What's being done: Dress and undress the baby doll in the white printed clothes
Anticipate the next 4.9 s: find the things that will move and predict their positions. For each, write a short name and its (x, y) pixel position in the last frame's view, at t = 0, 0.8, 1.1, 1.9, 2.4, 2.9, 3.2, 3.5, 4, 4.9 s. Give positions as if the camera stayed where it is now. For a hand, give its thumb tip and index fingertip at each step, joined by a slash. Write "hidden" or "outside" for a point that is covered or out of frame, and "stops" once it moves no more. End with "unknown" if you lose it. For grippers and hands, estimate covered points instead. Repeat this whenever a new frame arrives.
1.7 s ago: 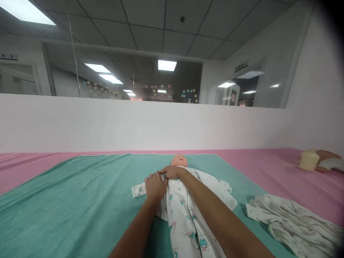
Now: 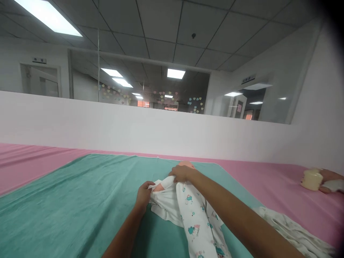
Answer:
baby doll with white body: (184, 181) (184, 181) (182, 181) (184, 184) (190, 183) (187, 181) (186, 182) (184, 182) (178, 180) (173, 174)
white baby shirt with teal print: (168, 201) (166, 202) (165, 200) (205, 197) (211, 200) (210, 200) (207, 201) (211, 204) (206, 203) (203, 203)
left hand: (152, 190)/(154, 186) (160, 185)/(157, 179) (158, 185)/(157, 177) (153, 185)/(155, 186) (174, 180)/(170, 177) (203, 189)/(200, 178) (199, 189)/(196, 177) (204, 193)/(203, 188) (199, 192)/(199, 185) (199, 183)/(199, 182)
right hand: (175, 183)/(171, 180) (171, 182)/(167, 178) (165, 186)/(164, 179) (175, 189)/(172, 181) (216, 188)/(215, 186) (227, 190)/(228, 191) (240, 192)/(238, 191) (238, 190)/(237, 190) (237, 191)/(235, 190) (236, 191)/(232, 189)

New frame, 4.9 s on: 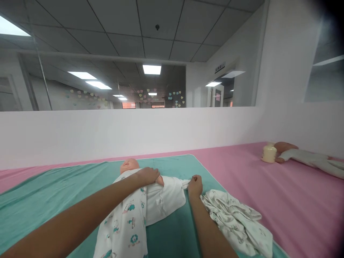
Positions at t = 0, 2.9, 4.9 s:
baby doll with white body: (129, 176) (129, 194) (129, 194)
white baby shirt with teal print: (166, 198) (161, 206) (161, 206)
white baby pants with teal print: (125, 229) (125, 229) outside
left hand: (155, 180)/(157, 178) (113, 198)/(114, 188) unknown
right hand: (195, 179)/(193, 178) outside (141, 218)/(149, 222)

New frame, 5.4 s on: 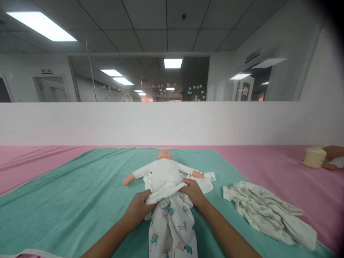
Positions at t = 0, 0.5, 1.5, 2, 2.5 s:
white baby pants with teal print: (171, 222) (169, 252) outside outside hidden
left hand: (158, 199)/(152, 204) outside/(159, 225) (154, 253)/(160, 244) unknown
right hand: (178, 186)/(185, 189) (181, 233)/(182, 221) outside unknown

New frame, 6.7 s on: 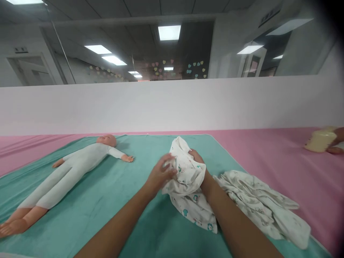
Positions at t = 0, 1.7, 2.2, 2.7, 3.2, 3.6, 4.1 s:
white baby shirt with pale green print: (255, 199) (255, 199) (255, 199) (255, 199) (243, 198) (244, 198) (240, 194)

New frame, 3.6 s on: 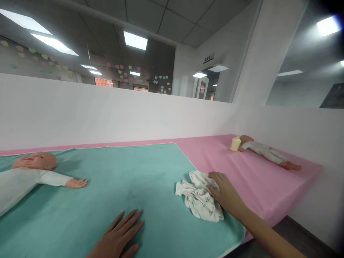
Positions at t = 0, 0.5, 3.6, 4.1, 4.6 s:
white baby shirt with pale green print: (200, 197) (198, 194) outside (119, 194) (123, 189)
left hand: (134, 246)/(145, 223) (124, 227)/(133, 221) unknown
right hand: (210, 185)/(208, 179) (195, 193)/(197, 197) (158, 200)/(166, 208) (143, 162)/(146, 164) (149, 166)/(151, 165)

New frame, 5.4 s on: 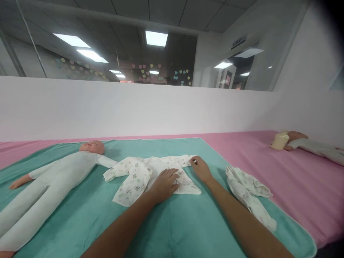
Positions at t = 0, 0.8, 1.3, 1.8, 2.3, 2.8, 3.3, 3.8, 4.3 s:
white baby shirt with pale green print: (153, 176) (154, 176) (165, 177) (166, 179) (162, 179) (162, 175) (158, 177) (160, 178) (158, 180)
left hand: (179, 185)/(182, 178) (175, 187)/(176, 187) (187, 178)/(190, 177) unknown
right hand: (192, 161)/(192, 162) (191, 162)/(190, 161) (201, 156)/(202, 153) (195, 165)/(201, 171) (191, 166)/(190, 162) (162, 185)/(161, 186) (150, 166)/(150, 163) (145, 176)/(142, 169) (185, 174)/(184, 167)

